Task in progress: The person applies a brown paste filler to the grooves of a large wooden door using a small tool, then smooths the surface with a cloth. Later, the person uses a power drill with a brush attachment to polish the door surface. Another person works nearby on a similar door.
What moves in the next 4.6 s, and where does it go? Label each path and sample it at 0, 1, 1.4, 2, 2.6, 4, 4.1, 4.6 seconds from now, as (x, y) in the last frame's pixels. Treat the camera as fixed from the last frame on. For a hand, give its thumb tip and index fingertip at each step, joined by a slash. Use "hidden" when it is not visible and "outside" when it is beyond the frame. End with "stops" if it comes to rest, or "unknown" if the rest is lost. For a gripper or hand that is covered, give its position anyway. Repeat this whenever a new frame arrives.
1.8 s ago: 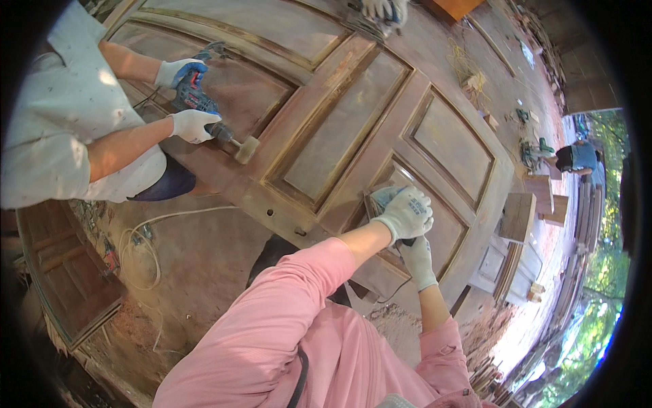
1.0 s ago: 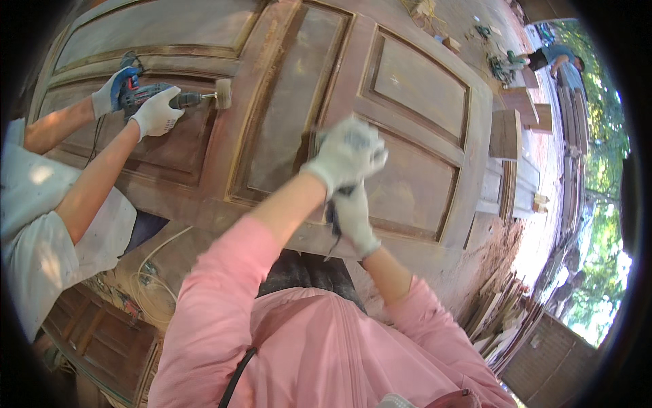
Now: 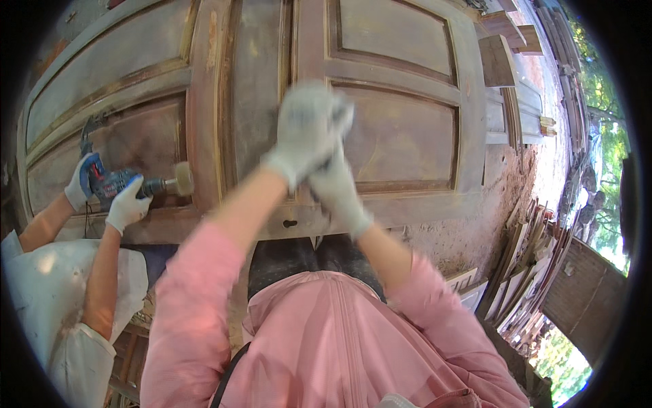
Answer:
blue-grey electric sheet sander: (318, 138) (275, 93) (271, 80) (270, 74) (281, 76) (258, 12) (258, 11) (267, 7)
left hand: (348, 112)/(338, 107) (289, 57)/(277, 42) (282, 43)/(270, 28) (274, 41)/(263, 28) (294, 44)/(283, 33) outside outside outside
right hand: (302, 166)/(323, 135) (244, 108)/(270, 89) (239, 90)/(278, 77) (231, 88)/(277, 80) (248, 94)/(285, 79) (236, 32)/(256, 24) (240, 31)/(260, 24) (237, 34)/(264, 26)

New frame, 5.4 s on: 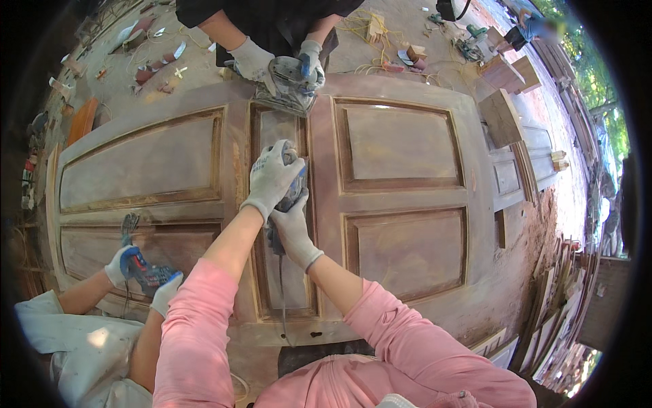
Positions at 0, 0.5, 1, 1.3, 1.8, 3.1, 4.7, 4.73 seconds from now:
blue-grey electric sheet sander: (292, 184) (283, 209) (281, 207) (273, 207) (289, 190) (300, 225) (278, 137) (276, 142)
left hand: (301, 153)/(287, 142) (291, 181)/(278, 167) (279, 183)/(263, 169) (275, 186)/(263, 173) (295, 157)/(278, 146) (294, 208)/(277, 188) (253, 276)/(237, 257) (252, 276)/(235, 257)
right hand: (261, 197)/(296, 182) (262, 228)/(303, 207) (255, 233)/(285, 206) (251, 236)/(282, 211) (264, 205)/(290, 185) (287, 257)/(302, 227) (268, 156)/(274, 149) (267, 158)/(274, 151)

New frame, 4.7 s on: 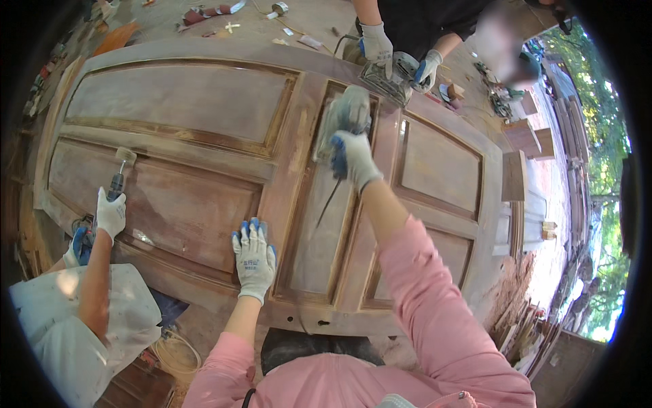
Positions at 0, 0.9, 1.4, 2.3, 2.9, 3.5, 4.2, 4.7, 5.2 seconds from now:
blue-grey electric sheet sander: (345, 122) (360, 127) (334, 246) (355, 293) (439, 259) (427, 256) (409, 269) (433, 281) (400, 323)
left hand: (271, 247)/(259, 223) (269, 246)/(255, 223) (263, 240)/(251, 217) (257, 231)/(248, 209) (312, 304)/(301, 284) (448, 251)/(447, 244) (427, 261)/(425, 249) (408, 332)/(412, 318) (299, 387)/(295, 379)
right hand: (333, 134)/(338, 130) (354, 134)/(356, 137) (337, 275)/(353, 242) (358, 319)/(378, 290) (441, 277)/(442, 271) (418, 264)/(419, 248) (410, 269)/(415, 255) (438, 296)/(438, 290) (402, 337)/(402, 331)

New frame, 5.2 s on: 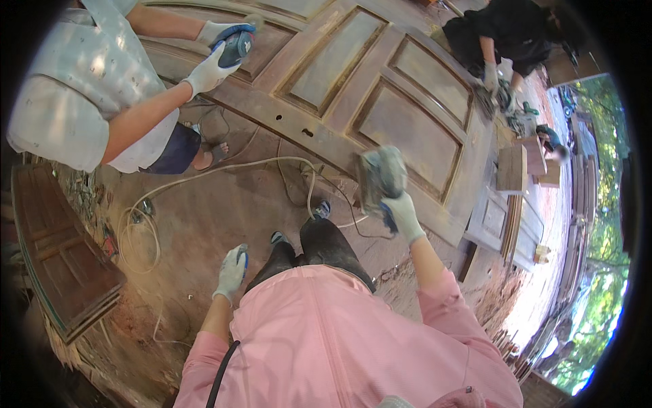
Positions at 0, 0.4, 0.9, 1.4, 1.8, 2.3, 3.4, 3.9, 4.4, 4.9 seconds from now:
blue-grey electric sheet sander: (382, 181) (359, 207) (382, 359) (369, 331) (373, 299) (309, 259) (257, 232) (249, 226) (253, 229) (250, 237)
left hand: (243, 254)/(243, 247) (241, 247)/(244, 240) (229, 261)/(229, 257) (287, 243)/(287, 236) (257, 298)/(253, 291) (212, 290)/(213, 285) (266, 300)/(262, 296) (266, 305)/(262, 300) (263, 306)/(259, 301) (258, 303)/(255, 299)
right hand: (382, 200)/(383, 198) (358, 227)/(366, 218) (372, 347)/(371, 345) (371, 327)/(371, 328) (370, 297)/(367, 297) (321, 267)/(329, 258) (273, 240)/(274, 230) (264, 236)/(265, 229) (272, 237)/(272, 230) (278, 248)/(280, 240)

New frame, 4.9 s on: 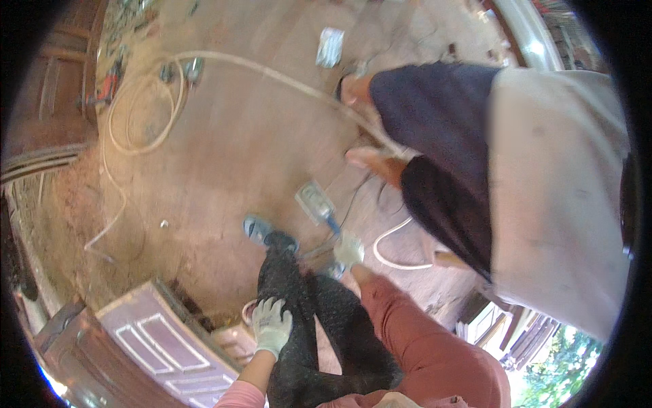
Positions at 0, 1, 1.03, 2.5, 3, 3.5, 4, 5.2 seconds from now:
left hand: (287, 312)/(282, 302) (176, 226)/(182, 223) (169, 225)/(174, 222) unknown
right hand: (337, 244)/(343, 235) (379, 260)/(384, 258) (376, 255)/(382, 253) unknown

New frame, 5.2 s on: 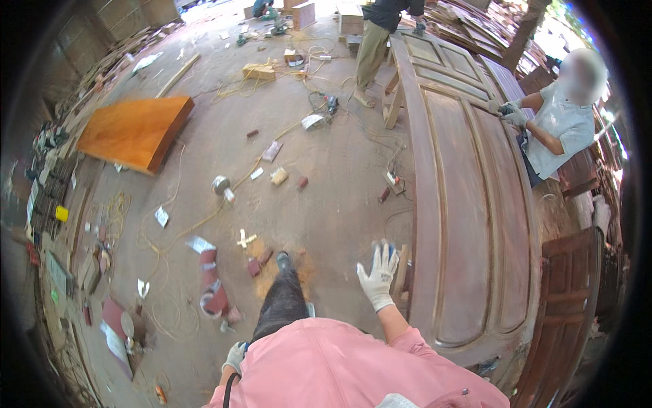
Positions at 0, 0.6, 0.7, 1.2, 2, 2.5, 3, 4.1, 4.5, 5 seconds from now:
dark power drill with red trigger and brush attachment: (331, 105) (331, 105) (331, 105) (331, 105) (331, 105) (352, 81) (371, 50) (401, 2) (386, 15) (378, 42)
left hand: (246, 344)/(247, 342) (255, 159)/(253, 166) (276, 152)/(273, 160) (318, 109)/(319, 113) (322, 101)/(325, 106) (323, 105)/(325, 109) (334, 92)/(330, 99) (317, 18)/(322, 22) (346, 21)/(354, 28) (364, 50)/(370, 56)
right hand: (359, 266)/(378, 244) (357, 213)/(359, 219) (363, 209)/(367, 216) (349, 109)/(351, 113) (325, 108)/(339, 109) (345, 86)/(355, 85) (368, 59)/(373, 52) (395, 7)/(409, 6) (383, 17)/(394, 19) (374, 43)/(382, 49)

